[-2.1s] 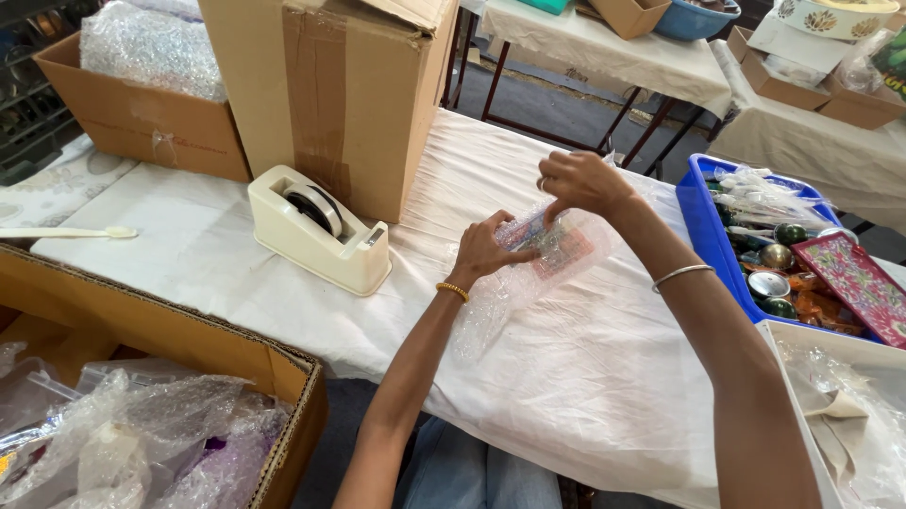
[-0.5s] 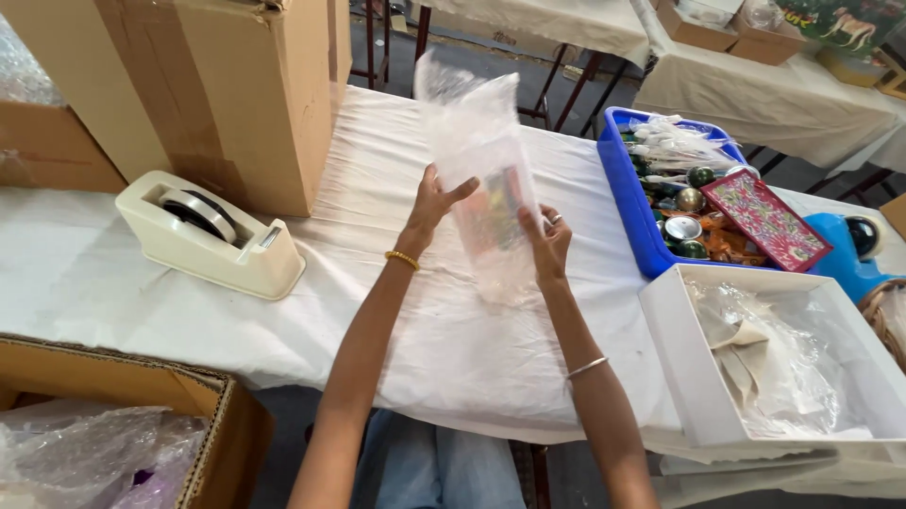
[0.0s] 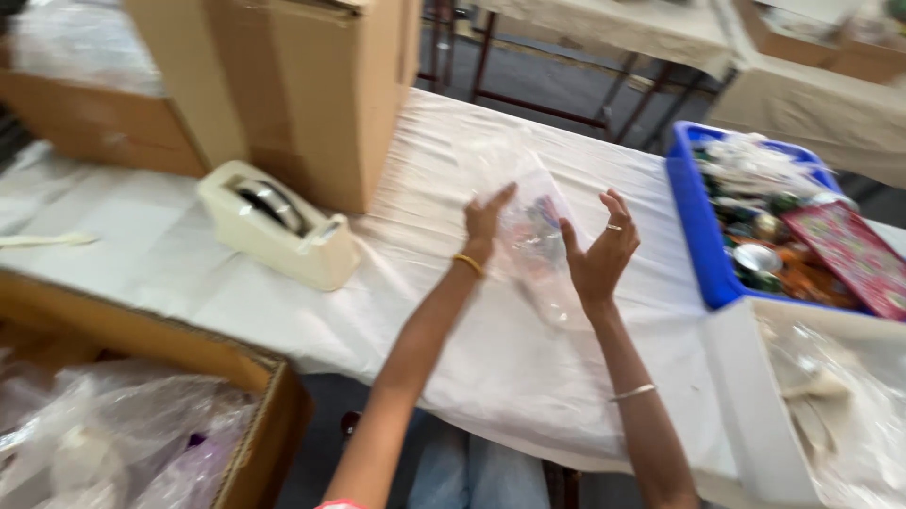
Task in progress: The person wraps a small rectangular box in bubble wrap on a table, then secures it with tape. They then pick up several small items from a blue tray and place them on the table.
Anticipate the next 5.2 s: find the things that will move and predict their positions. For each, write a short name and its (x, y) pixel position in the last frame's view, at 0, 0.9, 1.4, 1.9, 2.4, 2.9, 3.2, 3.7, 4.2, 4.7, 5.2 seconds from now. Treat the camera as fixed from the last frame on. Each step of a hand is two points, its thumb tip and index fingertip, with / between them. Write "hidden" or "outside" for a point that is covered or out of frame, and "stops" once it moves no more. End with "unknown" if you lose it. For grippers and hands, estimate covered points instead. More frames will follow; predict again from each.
small box in bubble wrap: (532, 238) (553, 234) (555, 241) (551, 255) (554, 249) (559, 242) (584, 240) (579, 242) stops
left hand: (516, 188)/(502, 193) (513, 194)/(480, 207) (510, 195)/(487, 204) (512, 196)/(484, 211) (521, 201)/(513, 202) (543, 198)/(533, 190) (600, 179)/(591, 168) (604, 176)/(590, 171) (597, 173)/(588, 166) (593, 176)/(583, 168) (578, 190)/(542, 152)
right hand: (554, 222)/(590, 202) (356, 223)/(355, 227) (436, 202)/(426, 208) (517, 215)/(532, 215) (543, 205)/(572, 169) (578, 183)/(574, 193) (632, 180)/(629, 168) (625, 172)/(651, 171) (605, 189)/(622, 172) (599, 200)/(630, 158) (584, 201)/(599, 181)

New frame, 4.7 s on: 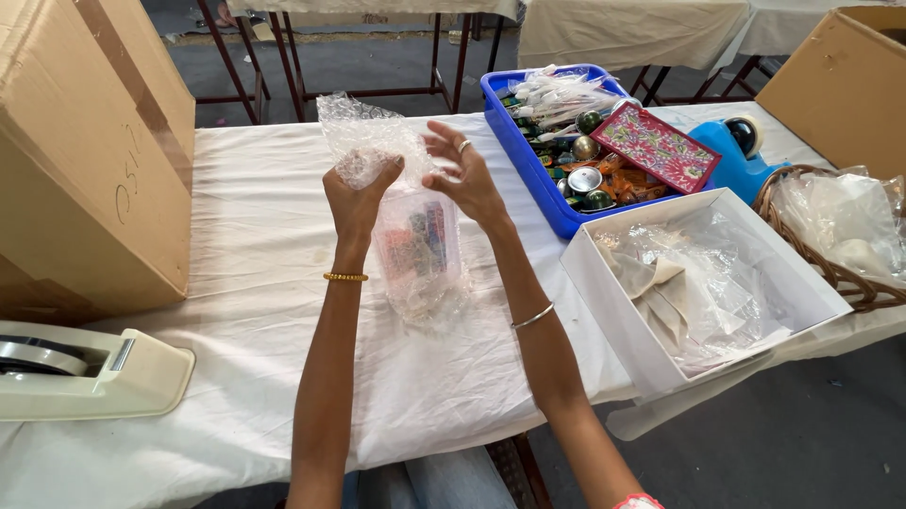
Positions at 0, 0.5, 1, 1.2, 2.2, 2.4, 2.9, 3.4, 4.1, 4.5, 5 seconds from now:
left hand: (398, 161)/(388, 155) (395, 178)/(350, 150) (384, 187)/(371, 160) (392, 175)/(364, 168) (407, 172)/(397, 151) (403, 182)/(404, 155) (403, 192)/(399, 165) (407, 191)/(390, 158) (420, 185)/(399, 167) (437, 191)/(411, 169) (433, 189)/(409, 166)
right hand: (417, 181)/(430, 128) (401, 190)/(411, 162) (405, 183)/(417, 161) (402, 194)/(432, 142) (401, 203)/(415, 139) (401, 187)/(419, 146) (407, 184)/(411, 179) (423, 195)/(426, 187) (449, 162)/(455, 157) (422, 172)/(451, 159) (421, 185)/(436, 161)

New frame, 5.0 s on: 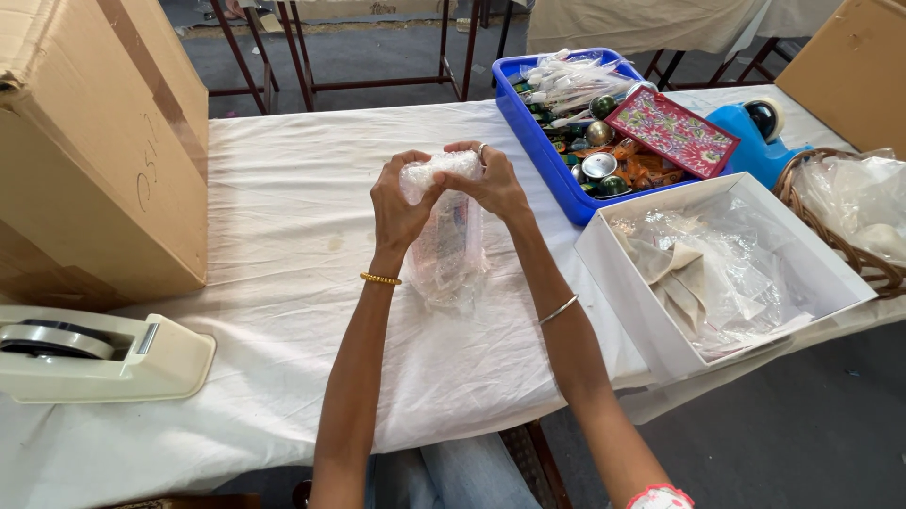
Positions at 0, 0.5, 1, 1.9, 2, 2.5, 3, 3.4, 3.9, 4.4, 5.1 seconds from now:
small box in bubble wrap: (444, 230) (441, 228) (444, 228) (446, 225) (450, 223) (444, 224) (444, 219) (445, 210) (445, 206) (434, 182) (428, 191)
left hand: (449, 181)/(425, 158) (434, 180)/(424, 150) (441, 187)/(419, 139) (449, 185)/(429, 152) (452, 183)/(430, 153) (439, 193)/(419, 152) (438, 185)/(415, 159) (441, 191)/(418, 158) (443, 184)/(423, 158) (435, 176)/(397, 153) (429, 176)/(395, 155)
right hand: (437, 177)/(452, 152) (442, 183)/(449, 152) (439, 187)/(446, 150) (448, 182)/(455, 147) (450, 183)/(456, 145) (450, 185)/(459, 169) (444, 183)/(459, 166) (447, 184)/(467, 150) (445, 186)/(464, 157) (405, 199)/(419, 177) (133, 319)/(161, 315)

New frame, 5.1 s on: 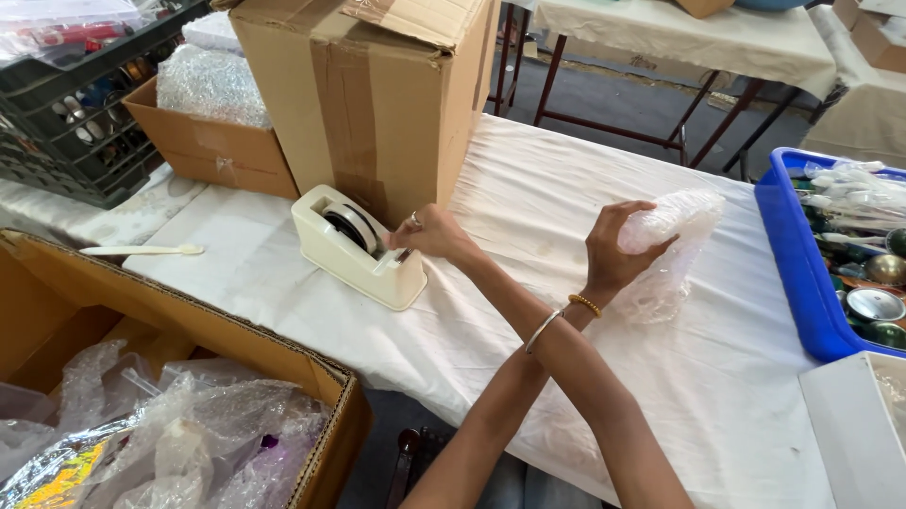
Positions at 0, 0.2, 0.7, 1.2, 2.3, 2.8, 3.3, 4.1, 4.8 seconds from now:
small box in bubble wrap: (665, 250) (661, 248) (659, 245) (646, 242) (648, 256) (644, 254) (646, 254) (630, 261) (625, 286)
left hand: (673, 237)/(651, 205) (671, 235)/(649, 204) (669, 232)/(647, 201) (639, 215)/(611, 190) (650, 226)/(622, 196) (648, 224)/(618, 194) (650, 225)/(620, 196) (618, 216)/(588, 199) (684, 224)/(677, 217)
right hand: (387, 240)/(400, 246) (394, 244)/(402, 250) (446, 257)/(444, 267) (444, 252)/(450, 261) (689, 248)/(704, 219) (691, 248)/(710, 216) (696, 232)/(700, 223) (699, 240)/(730, 200) (690, 238)/(701, 215)

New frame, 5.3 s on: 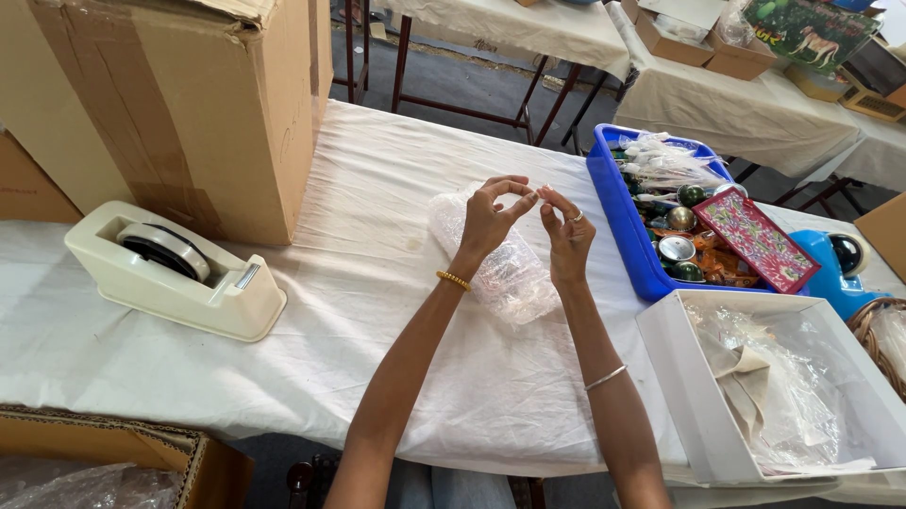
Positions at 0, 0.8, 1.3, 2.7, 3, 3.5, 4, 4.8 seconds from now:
left hand: (536, 197)/(531, 197) (533, 203)/(528, 203) (542, 216)/(537, 210) (521, 228)/(515, 228) (498, 220)/(506, 231) (509, 224)/(507, 220) (493, 219)/(479, 186) (459, 215)/(470, 204)
right hand: (544, 208)/(543, 193) (539, 210)/(543, 194) (551, 219)/(556, 201) (544, 233)/(546, 233) (546, 231)/(557, 236) (571, 219)/(521, 248) (565, 221)/(553, 226) (490, 264)/(518, 227)

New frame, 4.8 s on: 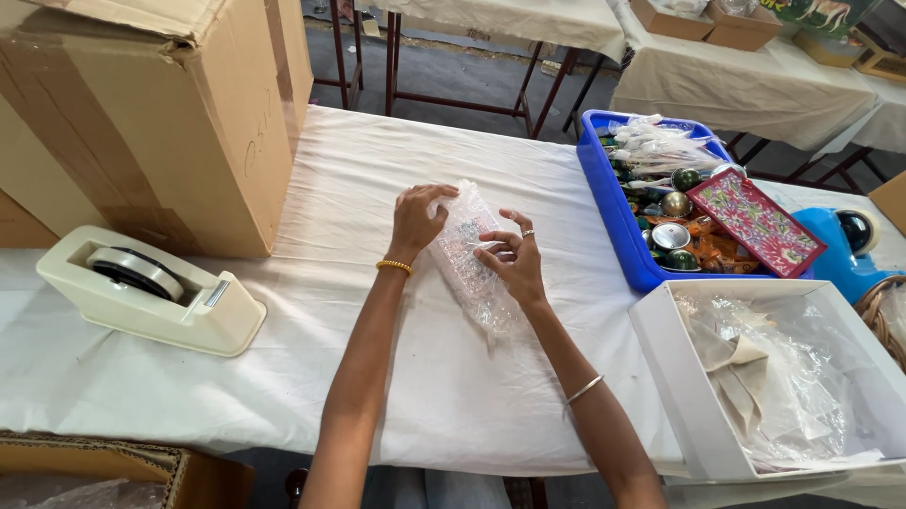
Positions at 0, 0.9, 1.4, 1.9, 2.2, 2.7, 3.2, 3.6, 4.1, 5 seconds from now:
small box in bubble wrap: (471, 259) (468, 255) (501, 260) (498, 261) (499, 258) (479, 247) (484, 213) (493, 210) (500, 225) (501, 220)
left hand: (444, 205)/(454, 193) (463, 212)/(424, 201) (517, 224)/(490, 189) (512, 221)/(495, 197) (501, 221)/(489, 193) (479, 211)/(457, 191) (485, 208)/(462, 189) (495, 220)/(475, 192) (503, 228)/(489, 195) (508, 233)/(490, 191)
right hand: (475, 252)/(502, 213) (470, 245)/(503, 212) (548, 209)/(592, 192) (516, 221)/(579, 199) (540, 214)/(586, 185) (536, 221)/(533, 224) (506, 204)/(499, 210) (507, 205)/(506, 225) (519, 225)/(550, 248) (506, 211)/(541, 197)

